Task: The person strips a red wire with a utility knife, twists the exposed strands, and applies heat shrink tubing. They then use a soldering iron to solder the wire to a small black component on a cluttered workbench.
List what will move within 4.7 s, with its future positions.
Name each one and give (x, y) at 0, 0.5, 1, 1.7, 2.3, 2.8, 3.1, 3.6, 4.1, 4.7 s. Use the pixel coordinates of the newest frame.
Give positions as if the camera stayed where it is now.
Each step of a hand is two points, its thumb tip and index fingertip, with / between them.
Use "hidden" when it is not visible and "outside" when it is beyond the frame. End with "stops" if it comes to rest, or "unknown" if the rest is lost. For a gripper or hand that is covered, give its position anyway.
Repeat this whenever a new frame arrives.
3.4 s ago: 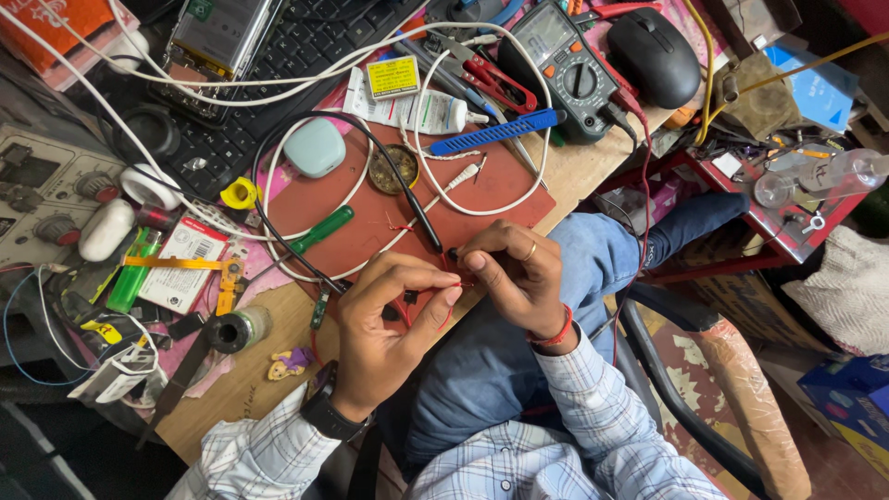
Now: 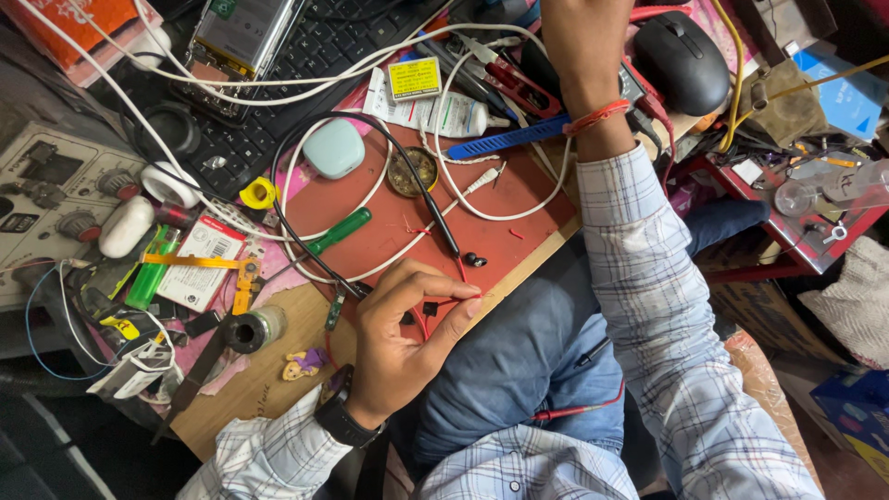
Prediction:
red earphone wire: (461, 294) (462, 294) (462, 297) (474, 295) (467, 294) (470, 307) (456, 316) (451, 314) (453, 310) (456, 309)

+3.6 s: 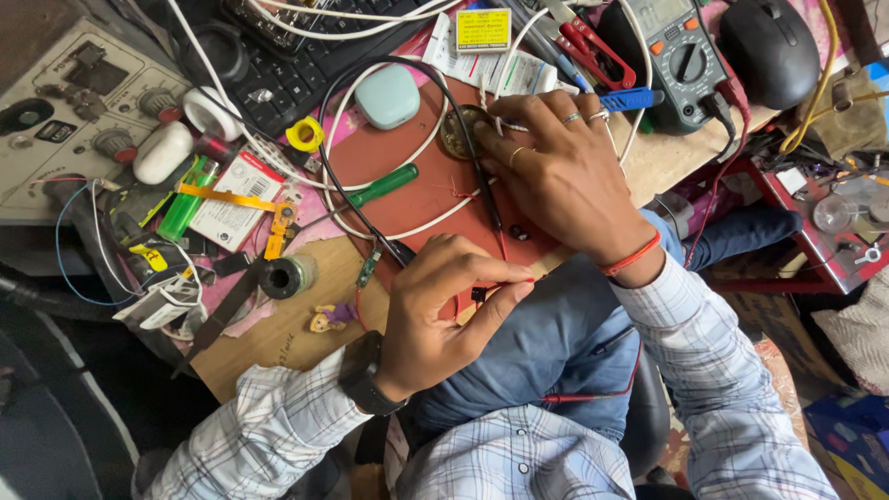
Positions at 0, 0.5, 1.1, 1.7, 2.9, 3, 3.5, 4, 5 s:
red earphone wire: (511, 283) (510, 279) (512, 278) (504, 278) (515, 264) stops
left hand: (523, 287)/(520, 273) (522, 280)/(519, 266) (526, 280)/(523, 266) (514, 267)/(511, 253) (511, 272)/(513, 253) (511, 272)/(513, 253) (517, 276)/(522, 258) stops
right hand: (490, 164)/(474, 124) (484, 161)/(477, 138) (485, 158)/(479, 138) (493, 169)/(495, 119) (535, 274)/(548, 251) (534, 274)/(544, 250) (544, 263)/(551, 255) (545, 279)/(552, 256) (656, 225)/(656, 231)

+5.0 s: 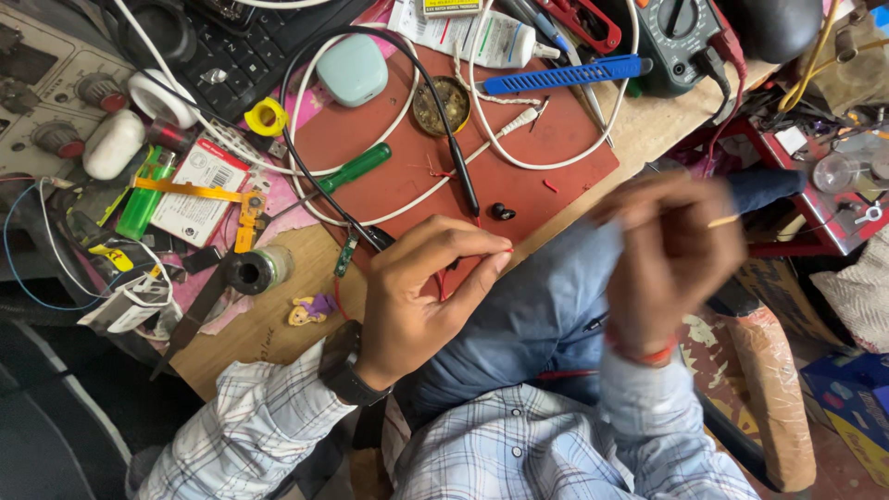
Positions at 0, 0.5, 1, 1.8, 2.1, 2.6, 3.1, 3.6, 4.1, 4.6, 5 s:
red earphone wire: (500, 251) (485, 273) (480, 235) (433, 309) stops
yellow and orange soldering iron: hidden hidden hidden (789, 327) (788, 308) (800, 305) (810, 295) (833, 277) (848, 296) outside outside
left hand: (499, 257)/(501, 243) (532, 313)/(531, 304) (479, 253)/(477, 240) (215, 290)/(174, 252) (213, 332)/(232, 273) (265, 302)/(248, 248) (272, 298)/(242, 253) (108, 276)/(56, 247) (213, 249)/(204, 231) (344, 195)/(340, 176) (462, 17)/(449, 2)
right hand: (642, 197)/(643, 204) (872, 114)/(870, 129) unknown

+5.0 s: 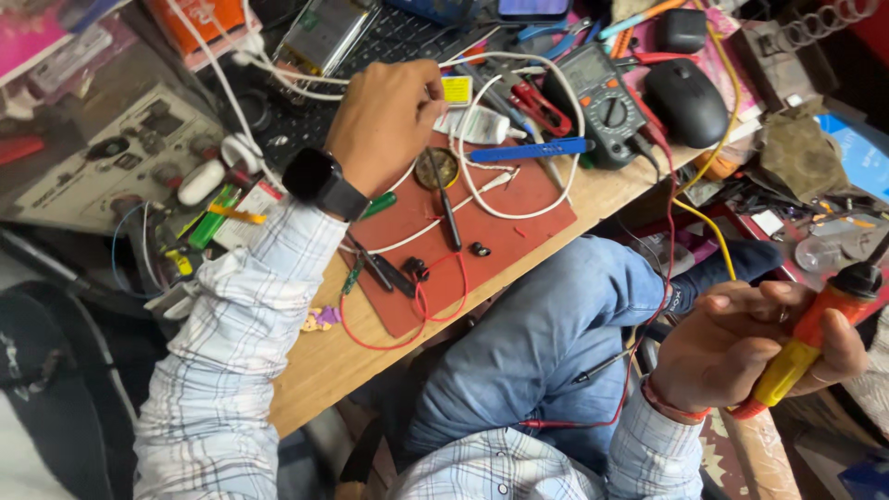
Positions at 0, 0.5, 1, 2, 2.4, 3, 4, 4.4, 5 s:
yellow and orange soldering iron: (847, 294) (862, 305) (793, 307) (813, 298) (777, 248) (605, 126) (654, 118) (647, 122) (603, 137)
white charging cable: (517, 139) (510, 131) (493, 130) (497, 130) (493, 130) (497, 125) (513, 136) (516, 134) (500, 149)
smartphone: (532, 8) (532, 8) (532, 8) (532, 8) (532, 8) (532, 8) outside outside (468, 48)
left hand: (443, 105)/(435, 96) (449, 96)/(452, 59) (277, 139)/(267, 133) (402, 215)/(404, 187) (362, 179)/(350, 170) (398, 200)/(379, 191) unknown
right hand: (773, 338)/(829, 328) (776, 353)/(843, 332) (748, 325)/(776, 282) (737, 346)/(797, 332) (707, 288)/(770, 260) (510, 168)/(597, 113) (538, 144)/(652, 113) (552, 146)/(641, 119) (541, 157)/(599, 140)

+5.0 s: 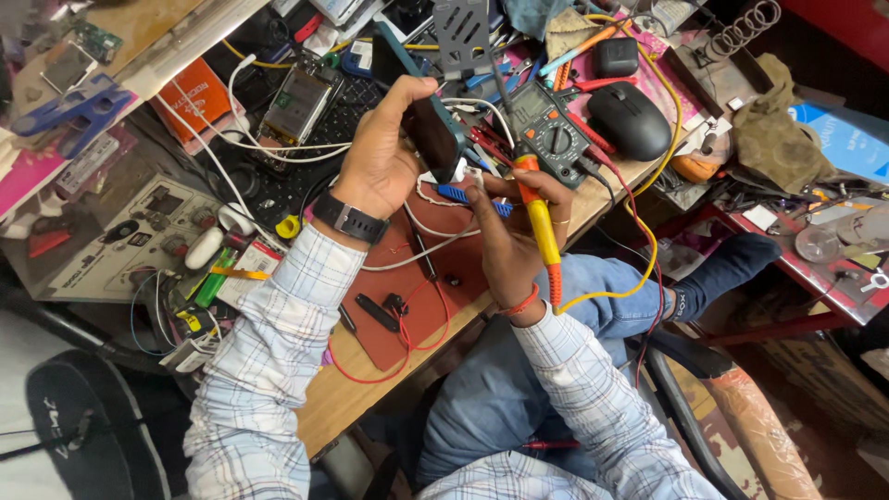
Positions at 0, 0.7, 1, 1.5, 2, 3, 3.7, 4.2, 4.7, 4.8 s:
yellow and orange soldering iron: (526, 169) (526, 169) (523, 165) (522, 162) (529, 154) (601, 180) (594, 183) (588, 186) (573, 183) (566, 183)
white charging cable: (453, 187) (454, 192) (454, 191) (453, 189) (456, 187) hidden (464, 168) (455, 167) stops
smartphone: (420, 103) (417, 90) (410, 82) (415, 82) (417, 79) hidden (457, 9) (454, 54) stops
left hand: (422, 85)/(431, 94) (433, 90)/(419, 75) (447, 101)/(407, 63) (453, 106)/(410, 59) (464, 104)/(421, 57) unknown
right hand: (477, 193)/(522, 173) (478, 190)/(526, 167) (479, 188)/(522, 164) (480, 187)/(520, 161) (474, 187)/(526, 153) (517, 204)/(592, 182) (519, 210)/(584, 188) (517, 215)/(578, 196) (505, 218)/(565, 199) (499, 218)/(560, 198)

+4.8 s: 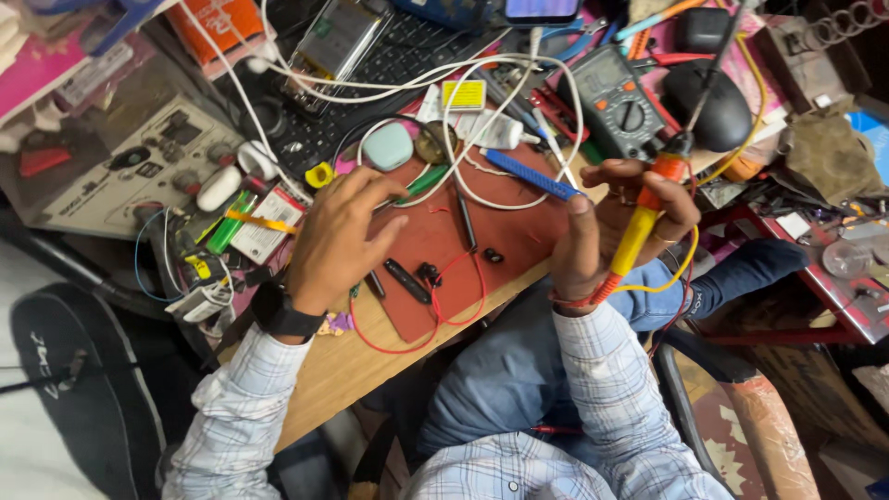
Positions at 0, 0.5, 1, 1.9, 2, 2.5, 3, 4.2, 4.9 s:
yellow and orange soldering iron: (668, 167) (660, 163) (682, 178) (725, 220) (711, 235) (698, 244) (691, 185) (793, 202) (860, 209)
green-handled screwdriver: (420, 185) (393, 175) (310, 180) (286, 200) (289, 202) (303, 208) stops
digital multimeter: (618, 106) (618, 106) (618, 106) (618, 106) (618, 106) (618, 106) (615, 110) (668, 121) (709, 124)
left hand: (402, 215)/(399, 189) (363, 182)/(354, 179) (288, 194)/(275, 198) (271, 236)/(251, 238) (282, 237)/(258, 239) (51, 264)/(50, 253) (213, 242)/(209, 232) (238, 223)/(235, 214) (275, 218)/(273, 209)
right hand: (578, 197)/(656, 183) (574, 191)/(647, 182) (629, 208)/(685, 198) (650, 199)/(691, 180) (645, 196)/(703, 185) (636, 205)/(707, 203) (598, 185)/(673, 170) (644, 168)/(755, 179) (695, 175)/(789, 164)

